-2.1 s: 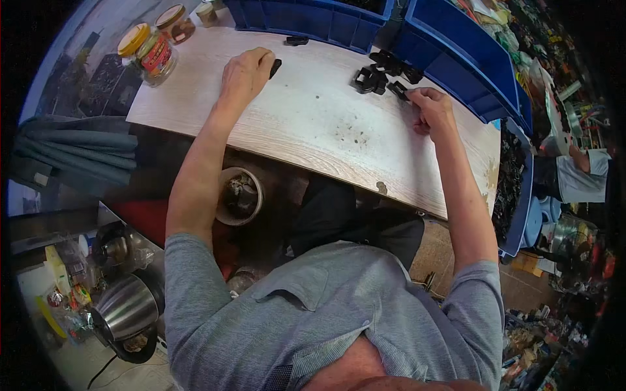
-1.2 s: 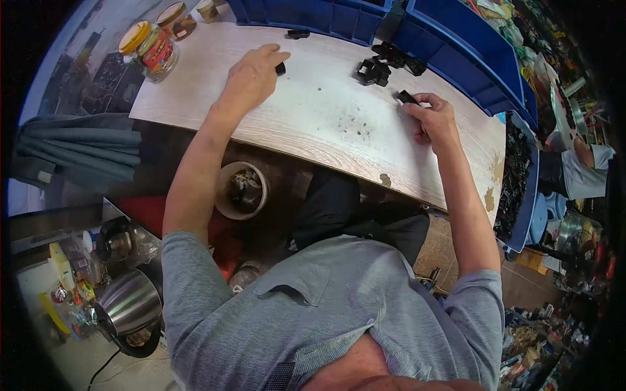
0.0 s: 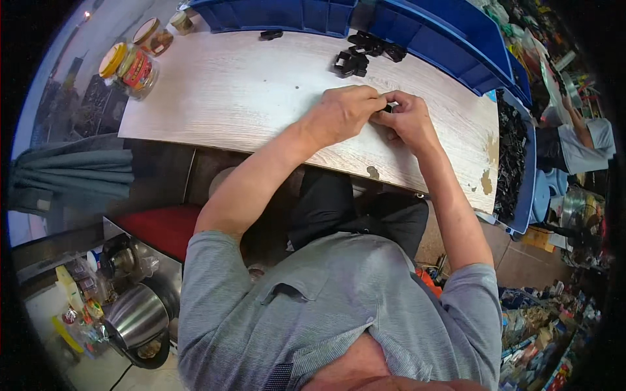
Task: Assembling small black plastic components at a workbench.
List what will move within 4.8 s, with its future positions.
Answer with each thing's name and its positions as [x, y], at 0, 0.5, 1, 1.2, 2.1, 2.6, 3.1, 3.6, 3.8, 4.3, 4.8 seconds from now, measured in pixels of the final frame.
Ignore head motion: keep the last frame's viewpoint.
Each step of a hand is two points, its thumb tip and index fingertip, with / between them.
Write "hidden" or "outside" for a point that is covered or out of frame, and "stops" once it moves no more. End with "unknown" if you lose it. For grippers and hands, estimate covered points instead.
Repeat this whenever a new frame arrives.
black plastic housing: [388, 108] [377, 107] [469, 93] hidden hidden hidden hidden hidden hidden hidden hidden
black plastic insert: [271, 35] [271, 35] [288, 42] [295, 48] [332, 81] [341, 73] [363, 85] hidden hidden hidden hidden
black plastic housing: [395, 54] [395, 54] [395, 54] [395, 54] [391, 52] [393, 58] [375, 90] [381, 103] [379, 103] [403, 111] [454, 130]
cluster of black plastic housings: [352, 62] [352, 62] [352, 62] [352, 62] [352, 62] [352, 62] [352, 62] [352, 62] [352, 62] [365, 56] [424, 74]
left hand: [371, 110]/[386, 101] [358, 101]/[367, 87] [277, 49]/[282, 42] [293, 68]/[299, 61] [323, 88]/[328, 76] [339, 83]/[338, 70] [359, 88]/[362, 76] [362, 110]/[376, 101] [357, 114]/[371, 100] [377, 73]/[364, 40] [420, 92]/[420, 69]
right hand: [373, 115]/[377, 106] [373, 115]/[378, 107] [465, 98]/[465, 99] [466, 92]/[466, 92] [387, 60]/[398, 54] [389, 69]/[395, 68] [361, 101]/[366, 97] [364, 114]/[369, 102] [365, 114]/[370, 102] [399, 118]/[406, 115] [451, 136]/[455, 135]

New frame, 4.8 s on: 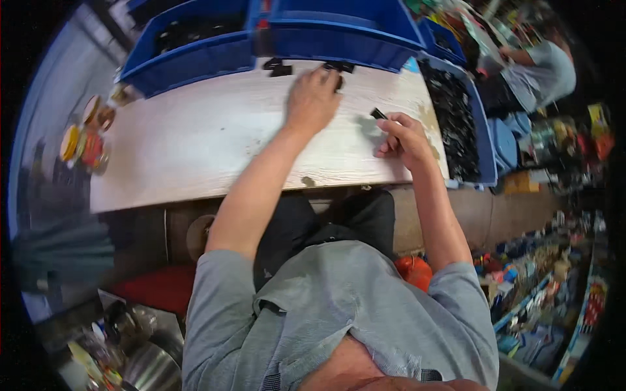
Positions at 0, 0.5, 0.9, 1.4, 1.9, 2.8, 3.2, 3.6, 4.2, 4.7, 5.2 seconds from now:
handful of black plastic parts: hidden hidden hidden hidden hidden [195, 33] [191, 33] [193, 32] [176, 10] [176, 92] [191, 95]
left hand: [338, 93]/[331, 72] [334, 94]/[327, 72] [346, 98]/[334, 71] [212, 41]/[199, 24] [199, 28]/[177, 16] [195, 44]/[191, 31] [192, 42]/[191, 29] [191, 42]/[191, 38] [179, 13]/[174, 10] [185, 90]/[179, 81] [205, 61]/[192, 45]
right hand: [379, 122]/[384, 119] [459, 104]/[457, 107] [420, 100]/[416, 101] [307, 100]/[307, 98] [280, 109]/[274, 103] [280, 99]/[270, 95] [279, 96]/[269, 94] [279, 94]/[269, 93] [285, 93]/[275, 89] stops

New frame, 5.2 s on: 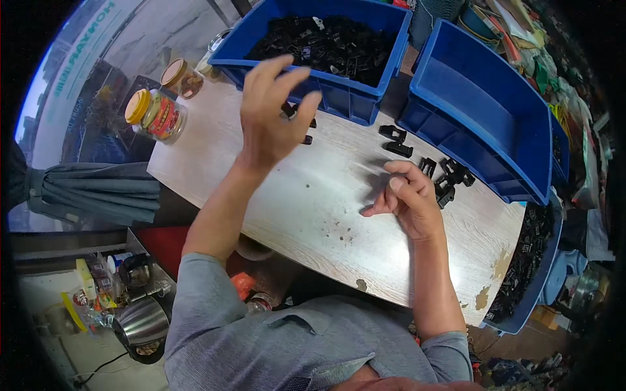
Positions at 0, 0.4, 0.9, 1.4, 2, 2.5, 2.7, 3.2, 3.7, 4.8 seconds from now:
handful of black plastic parts: hidden hidden [348, 44] [340, 33] [288, 54] [231, 86] [249, 91] [254, 108] hidden hidden
left hand: [314, 97]/[304, 70] [348, 74]/[348, 35] [341, 64]/[350, 37] [343, 45]/[346, 28] outside [245, 72]/[224, 64] [258, 84]/[243, 74] [244, 95]/[234, 85] [375, 68]/[376, 31] [363, 61]/[367, 35]

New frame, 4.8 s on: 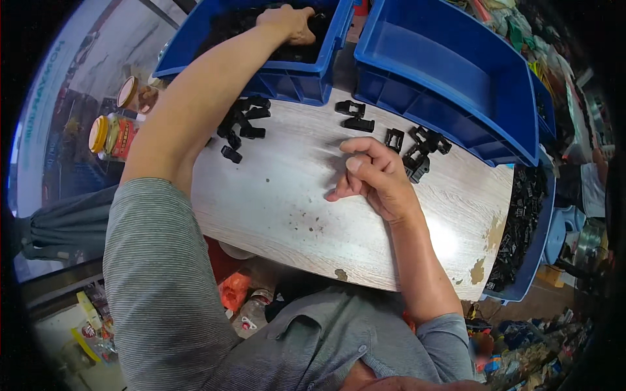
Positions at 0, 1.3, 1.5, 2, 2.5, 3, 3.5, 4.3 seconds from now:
handful of black plastic parts: [317, 23] [306, 15] [290, 2] [209, 9] [205, 91] [190, 116] [190, 116] hidden
left hand: [312, 39]/[314, 12] [299, 25]/[293, 5] [297, 15]/outside [230, 8]/outside [220, 90]/[204, 75] [216, 131]/[203, 124] [258, 140]/[219, 110] [305, 65]/[308, 28]

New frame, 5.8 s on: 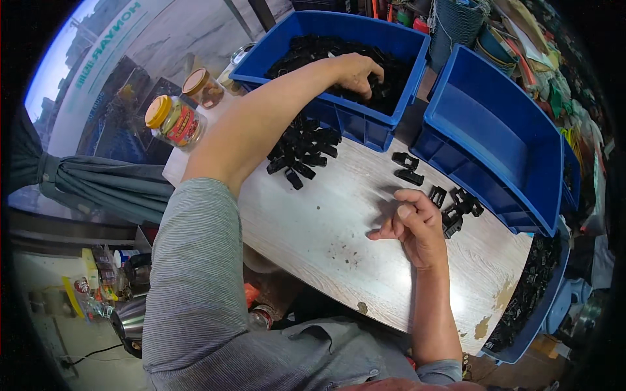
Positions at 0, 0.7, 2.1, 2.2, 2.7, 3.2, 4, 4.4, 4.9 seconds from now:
handful of black plastic parts: [376, 82] [334, 42] hidden hidden hidden hidden hidden hidden hidden
handful of black plastic parts: hidden hidden hidden [318, 65] [321, 70] [320, 52] [255, 95] [276, 111] hidden
black plastic insert: hidden hidden hidden hidden hidden hidden hidden [343, 258] [348, 242]
left hand: [365, 100]/[379, 80] [347, 52]/[342, 32] [320, 88]/[304, 54] [320, 87]/[307, 56] [319, 90]/[323, 72] [326, 68]/[323, 54] [270, 89]/[254, 81] [290, 107]/[271, 87] [359, 259]/[369, 238]

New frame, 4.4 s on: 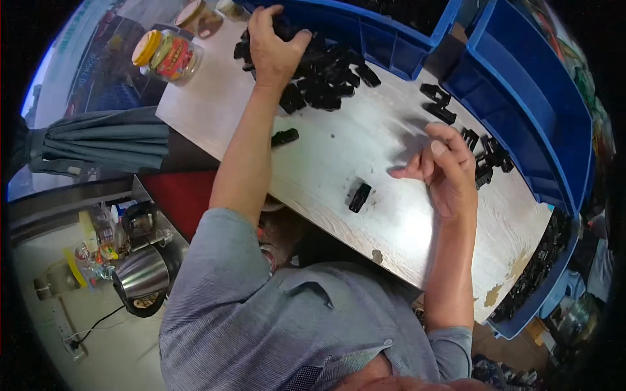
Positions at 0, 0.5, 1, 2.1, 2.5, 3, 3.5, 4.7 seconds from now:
handful of black plastic parts: hidden hidden hidden outside outside outside outside [298, 51]
black plastic insert: [360, 197] [366, 179] hidden hidden hidden hidden hidden hidden
left hand: [303, 28]/[281, 7] [377, 199]/[390, 177] [330, 94]/[330, 61] outside [344, 2]/outside [344, 5]/outside outside [327, 49]/[323, 34]

